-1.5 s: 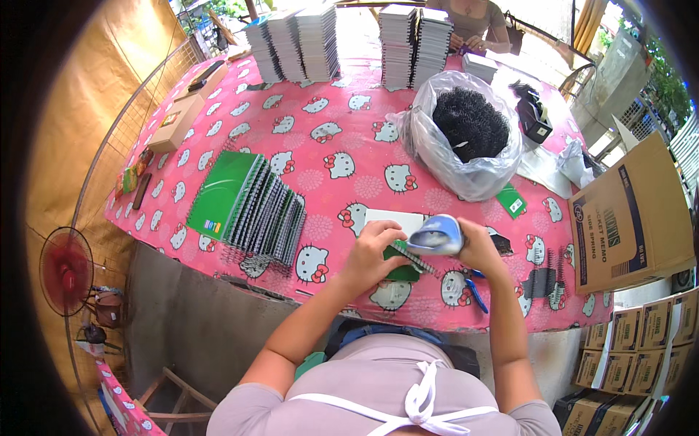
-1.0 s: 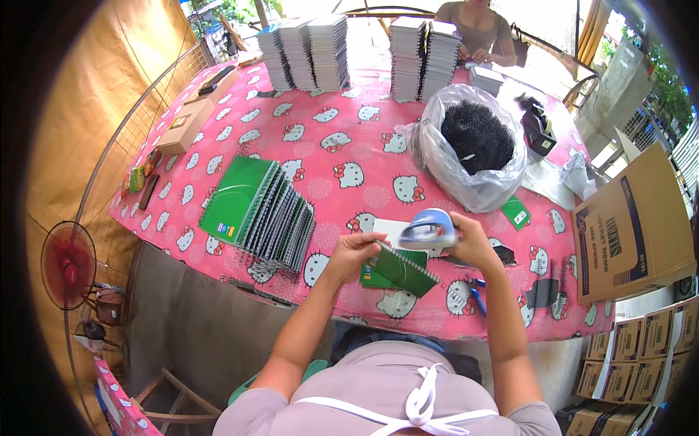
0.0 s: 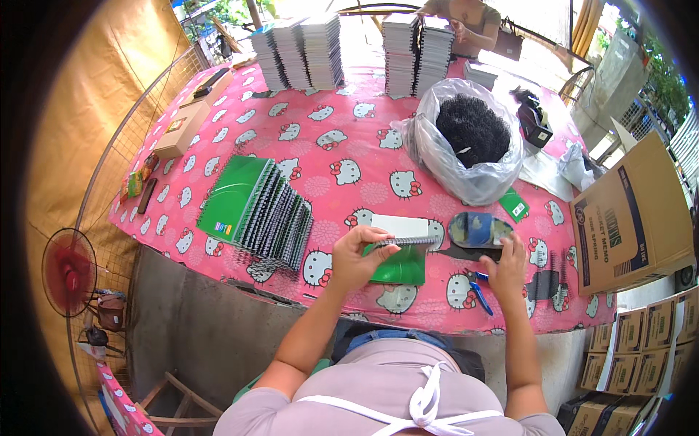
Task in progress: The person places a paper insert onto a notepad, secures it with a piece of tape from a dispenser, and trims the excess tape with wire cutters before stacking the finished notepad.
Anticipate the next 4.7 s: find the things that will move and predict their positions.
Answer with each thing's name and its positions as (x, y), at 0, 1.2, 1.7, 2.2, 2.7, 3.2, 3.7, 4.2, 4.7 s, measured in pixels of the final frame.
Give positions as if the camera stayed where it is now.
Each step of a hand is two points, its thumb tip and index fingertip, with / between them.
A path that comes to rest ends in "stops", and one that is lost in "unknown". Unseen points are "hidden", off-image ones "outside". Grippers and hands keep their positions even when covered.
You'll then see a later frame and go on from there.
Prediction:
blue-handled wire cutters: (477, 289) (424, 298) (446, 294) (465, 289) (484, 284) stops
green pocket notepad: (400, 244) (412, 252) (315, 258) (241, 191) stops
green pocket notepad: hidden hidden hidden hidden (413, 258) (397, 257) (387, 257) (394, 259) (393, 258)
left hand: (393, 250)/(382, 239) (405, 272)/(411, 263) (286, 257)/(271, 233) (183, 218)/(208, 204) (356, 248)/(344, 220) (370, 254)/(350, 219) (407, 265)/(406, 256) (412, 269)/(414, 259) (415, 268)/(411, 257)
right hand: (488, 257)/(504, 239) (434, 294)/(419, 294) (350, 257)/(324, 225) (277, 159)/(279, 141) (427, 260)/(444, 240) (415, 261)/(428, 247) (495, 257)/(503, 252) (445, 273)/(445, 260) (442, 268)/(439, 260)

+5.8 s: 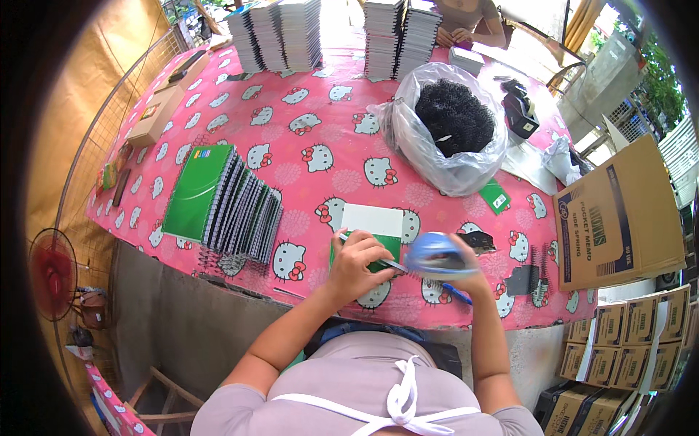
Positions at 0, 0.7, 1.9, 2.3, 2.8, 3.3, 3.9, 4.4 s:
blue slide sandal: (439, 257) (411, 230) (472, 238) stops
blue-handled wire cutters: (455, 293) (455, 293) (455, 293) (445, 281) (395, 295) (411, 292) (459, 288) (459, 288)
green pocket notepad: (371, 254) (380, 254) (385, 237) (383, 244) (378, 248) (362, 244) (193, 189) (193, 189)
green pocket notepad: hidden hidden hidden hidden hidden (378, 253) (376, 237) (372, 257)
black spiral coil: (406, 270) (395, 258) (393, 229) (394, 244) (389, 249) (364, 240) (174, 181) (174, 181)
left hand: (393, 271)/(388, 259) (367, 254)/(364, 238) (370, 237)/(364, 228) (383, 270)/(380, 259) (375, 275)/(373, 264) (335, 264)/(321, 265) (158, 204)/(148, 199) (348, 258)/(333, 225)
right hand: (437, 260)/(443, 240) (428, 241)/(433, 229) (477, 267)/(492, 246) (440, 291)/(449, 274) (400, 304)/(405, 278) (418, 297)/(419, 282) (405, 220)/(418, 215) (385, 258)/(391, 245)

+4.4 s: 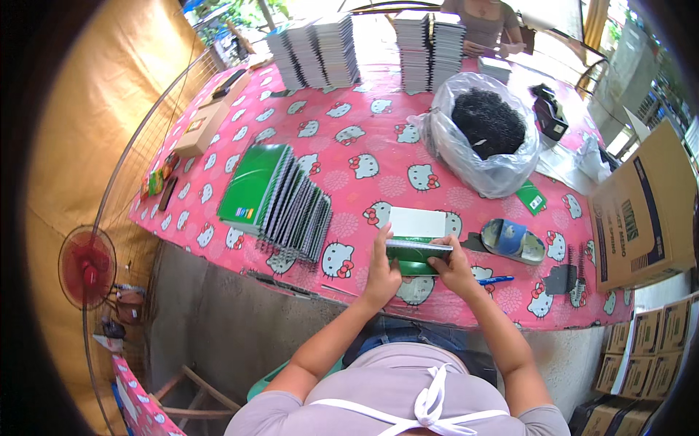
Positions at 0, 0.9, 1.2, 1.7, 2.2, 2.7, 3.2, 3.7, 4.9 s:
blue slide sandal: (512, 241) (512, 241) (512, 241) (512, 241) (512, 241) (512, 241) (512, 241) (523, 244) (459, 214)
green pocket notepad: (418, 250) (422, 244) (421, 243) (419, 245) (418, 246) (415, 247) (415, 249) (417, 252) (433, 249)
black spiral coil: hidden hidden hidden (458, 263) (456, 260) (451, 260) (443, 260) (452, 269) (440, 243)
left hand: (395, 256)/(382, 224) (428, 252)/(429, 246) (433, 255)/(431, 247) (438, 257)/(432, 250) (430, 256)/(428, 247) (430, 258)/(428, 249) (429, 259)/(428, 250) (434, 267)/(431, 252) (401, 241)/(403, 228)
right hand: (430, 257)/(436, 245) (572, 263)/(581, 261) (543, 256)/(545, 245) (459, 260)/(457, 250) (449, 253)/(458, 236) (446, 259)/(451, 250) (442, 255)/(454, 247) (503, 253)/(509, 239) (472, 232)/(481, 213)

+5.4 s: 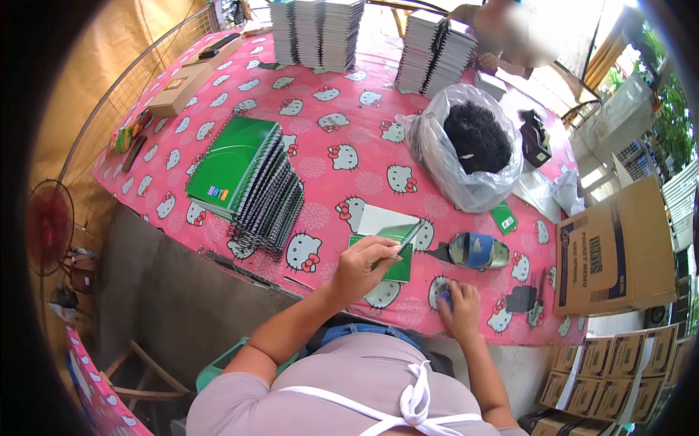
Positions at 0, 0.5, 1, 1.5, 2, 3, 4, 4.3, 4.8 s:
blue-handled wire cutters: (446, 293) (411, 287) (414, 290) hidden hidden (461, 305) stops
green pocket notepad: (402, 242) (400, 250) (400, 245) (289, 223) (210, 164) (233, 155) stops
green pocket notepad: hidden hidden hidden (371, 265) (371, 265) (390, 255) (377, 254) stops
black spiral coil: (407, 239) (405, 247) (406, 243) (313, 268) (249, 175) (243, 165) stops
left hand: (393, 256)/(396, 249) (386, 266)/(388, 256) (389, 265)/(389, 255) (251, 253)/(218, 220) (177, 177)/(198, 169) (380, 258)/(370, 220) (402, 266)/(396, 258) (402, 267)/(396, 259) (395, 268)/(394, 257)
right hand: (437, 303)/(448, 281) (401, 297)/(409, 275) (414, 296)/(415, 287) (331, 222)/(326, 176) (267, 113)/(274, 111) (397, 261)/(410, 257) (427, 271)/(429, 260) (416, 273)/(420, 263) (411, 269)/(419, 256)

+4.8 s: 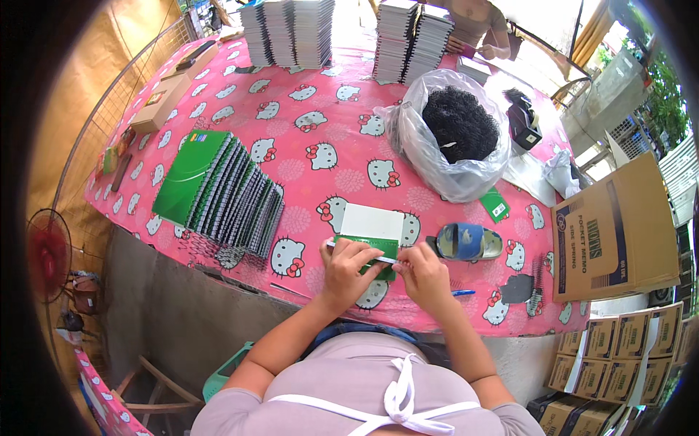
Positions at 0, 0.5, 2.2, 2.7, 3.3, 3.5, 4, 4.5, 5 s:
blue slide sandal: (469, 242) (482, 236) (466, 233) stops
blue-handled wire cutters: (461, 293) (461, 293) (461, 293) (388, 288) (435, 281) (443, 276) (450, 289) stops
green pocket notepad: (364, 255) (371, 258) (368, 257) (378, 247) (173, 173) (186, 165) stops
green pocket notepad: hidden hidden hidden hidden (366, 261) (366, 261) (384, 250) (366, 250) (363, 251)
black spiral coil: (402, 263) (411, 279) (387, 249) (388, 245) (152, 142) (167, 154) (168, 165) stops
left hand: (379, 267)/(378, 256) (389, 276)/(383, 262) (369, 258)/(367, 250) (378, 272)/(371, 262) (128, 199)/(134, 220) (148, 182)/(146, 183) (270, 264)/(218, 217) (368, 258)/(361, 229) (383, 262)/(382, 252)
right hand: (396, 267)/(403, 253) (465, 257)/(472, 239) (455, 282)/(476, 252) (381, 296)/(394, 275) (425, 280)/(439, 270) (410, 267)/(425, 257) (395, 258)/(408, 250) (375, 258)/(384, 250) (515, 273)/(521, 268)

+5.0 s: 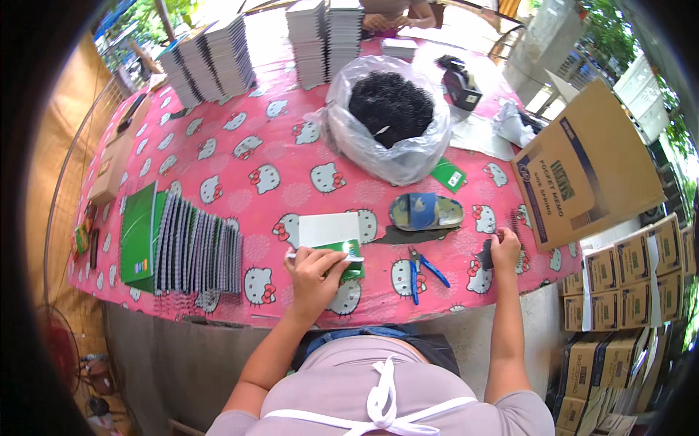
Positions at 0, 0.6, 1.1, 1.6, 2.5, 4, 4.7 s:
blue slide sandal: (426, 211) (426, 211) (426, 211) (358, 213) (389, 244) (409, 226) (434, 241)
black spiral coil: (499, 234) (383, 261) (368, 261) (378, 271) (359, 262) (377, 271) (376, 269)
right hand: (492, 237)/(497, 230) (374, 264)/(371, 252) (373, 257)/(377, 249) (426, 233)/(429, 222) (396, 257)/(394, 233) (421, 239)/(428, 219) (405, 259)/(404, 236)

